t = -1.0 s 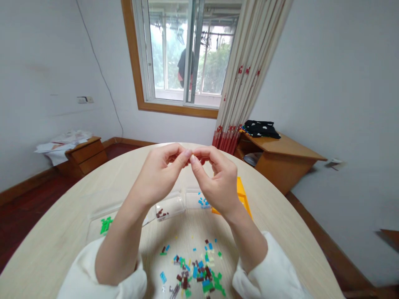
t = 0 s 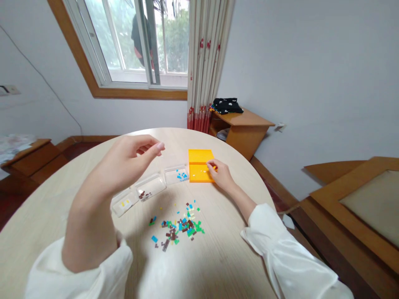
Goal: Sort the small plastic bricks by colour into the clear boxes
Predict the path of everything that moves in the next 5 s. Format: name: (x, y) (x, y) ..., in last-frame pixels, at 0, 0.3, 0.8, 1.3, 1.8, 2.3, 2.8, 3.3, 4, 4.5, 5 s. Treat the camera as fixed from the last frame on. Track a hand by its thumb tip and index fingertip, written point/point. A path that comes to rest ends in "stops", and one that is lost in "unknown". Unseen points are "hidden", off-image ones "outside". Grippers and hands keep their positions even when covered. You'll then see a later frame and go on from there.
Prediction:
tiny yellow brick: hidden hidden hidden hidden hidden hidden (166, 204) (119, 198) hidden hidden hidden
left hand: (167, 145)/(164, 156) (167, 142)/(165, 153) (154, 199)/(149, 212) (151, 206)/(153, 208) (162, 210)/(164, 207) (160, 207)/(163, 210) (163, 207)/(165, 207) (115, 203)/(120, 200) (160, 209)/(163, 206) (171, 211)/(173, 211) (165, 210)/(168, 213)
right hand: (208, 165)/(206, 167) (211, 166)/(209, 165) (192, 187)/(189, 188) (177, 201)/(174, 205) (176, 205)/(172, 206) (177, 200)/(176, 203) (176, 202)/(173, 203) (177, 202)/(174, 203) (173, 206)/(170, 205) (172, 208)/(167, 206) (173, 209)/(166, 204)

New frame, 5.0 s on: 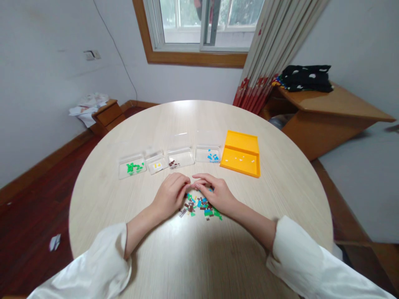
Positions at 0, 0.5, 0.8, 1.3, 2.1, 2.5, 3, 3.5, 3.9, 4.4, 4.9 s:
tiny yellow brick: (191, 184) (150, 160) (150, 160) hidden hidden hidden hidden hidden hidden hidden hidden
tiny yellow brick: hidden hidden hidden hidden hidden hidden hidden (185, 194) (184, 193) (155, 164) (152, 163)
left hand: (188, 184)/(191, 188) (149, 161)/(149, 164) (149, 160)/(150, 162) (149, 161)/(148, 154) (149, 160)/(148, 153) (171, 175)/(167, 180) (181, 197)/(183, 200) (184, 195)/(185, 198) (182, 192)/(184, 197) (154, 165)/(156, 167) (149, 164)/(150, 166)
right hand: (196, 185)/(190, 178) (197, 185)/(191, 178) (197, 185)/(191, 178) (197, 185)/(191, 178) (197, 184)/(191, 179) (197, 192)/(194, 194) (195, 196)/(194, 199) (196, 197)/(193, 199) (196, 198)/(193, 199) (195, 198)/(193, 199) (195, 198)/(195, 201)

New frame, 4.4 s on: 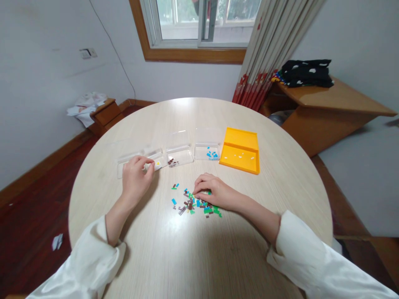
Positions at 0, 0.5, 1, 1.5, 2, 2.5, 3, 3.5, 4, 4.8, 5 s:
small yellow brick: hidden hidden hidden (195, 184) (193, 188) (193, 188) (148, 157) stops
left hand: (153, 164)/(154, 165) (148, 163)/(149, 165) (148, 162)/(149, 164) (180, 180)/(182, 182) (191, 190)/(191, 189) (190, 188)/(191, 190) (146, 159)/(147, 161) stops
right hand: (194, 196)/(192, 197) (195, 196)/(195, 199) (195, 196)/(195, 198) (196, 185)/(195, 188) (195, 186)/(194, 190) (195, 186)/(193, 190) (210, 180)/(210, 185) (210, 192)/(210, 196) stops

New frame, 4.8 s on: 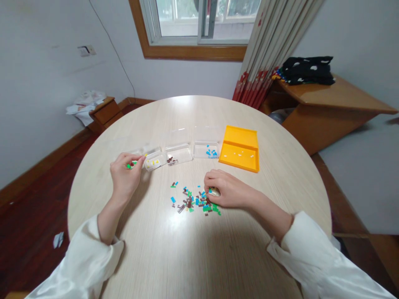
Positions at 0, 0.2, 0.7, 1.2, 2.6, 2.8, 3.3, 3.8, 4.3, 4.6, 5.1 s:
small yellow brick: (146, 154) (146, 155) (150, 165) hidden hidden hidden hidden hidden hidden hidden hidden
small yellow brick: hidden hidden hidden (203, 186) (197, 192) (197, 191) (189, 184) (148, 156) (143, 155) (144, 155) hidden
left hand: (143, 157)/(144, 160) (144, 157)/(144, 161) (143, 157)/(143, 160) (156, 163)/(156, 166) (191, 191)/(196, 192) (191, 192)/(196, 192) (184, 184)/(187, 186) (146, 158)/(147, 159) (141, 157)/(142, 157) (142, 157)/(142, 158) (145, 158)/(145, 160)
right hand: (209, 194)/(208, 197) (208, 193)/(208, 196) (207, 192)/(207, 197) (205, 186)/(205, 191) (196, 192)/(200, 196) (196, 192)/(199, 196) (198, 190)/(200, 194) stops

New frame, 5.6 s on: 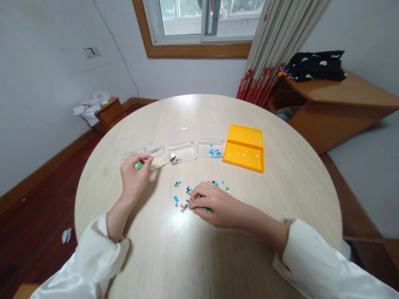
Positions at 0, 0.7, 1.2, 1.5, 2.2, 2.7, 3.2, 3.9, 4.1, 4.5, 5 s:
small yellow brick: (189, 210) (189, 210) (186, 211) (190, 201) (193, 191) (193, 191) (193, 191) (171, 168) (167, 164) (164, 161) (159, 160)
left hand: (150, 158)/(151, 160) (152, 158)/(153, 161) (153, 159)/(154, 162) (162, 164)/(163, 167) (188, 189)/(189, 192) (189, 191)/(189, 193) (189, 189)/(190, 192) (167, 168)/(169, 171) (164, 164)/(165, 166) (161, 162)/(162, 165) (156, 160)/(157, 163)
right hand: (195, 209)/(191, 213) (190, 215)/(188, 213) (187, 211)/(187, 213) (191, 199)/(191, 203) (197, 189)/(196, 192) (195, 189)/(194, 193) (195, 190)/(195, 193) (197, 192)/(192, 196) (197, 196)/(191, 200) (201, 200)/(195, 209) (193, 203)/(192, 206)

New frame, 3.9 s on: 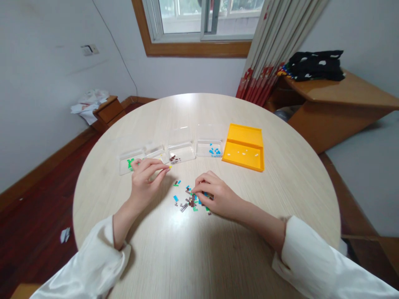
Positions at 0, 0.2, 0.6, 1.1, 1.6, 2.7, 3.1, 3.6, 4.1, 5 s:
small yellow brick: (170, 167) (167, 163) (163, 161) (158, 159) (154, 163) hidden hidden hidden hidden hidden
tiny yellow brick: hidden hidden hidden hidden hidden (199, 178) (198, 181) (197, 182) (170, 162) (154, 157)
left hand: (167, 167)/(168, 170) (163, 163)/(164, 166) (160, 162)/(161, 164) (155, 160)/(156, 162) (147, 157)/(148, 161) (193, 180)/(195, 181) (194, 182)/(195, 183) (193, 184)/(195, 184) (168, 164)/(170, 167) (152, 157)/(153, 161)
right hand: (197, 191)/(192, 196) (197, 195)/(191, 200) (200, 200)/(195, 208) (193, 202)/(191, 206) (192, 200)/(193, 205) (199, 181)/(201, 182) (197, 182)/(199, 184) (198, 183)/(199, 185) (200, 181)/(200, 184) (217, 177)/(213, 180)

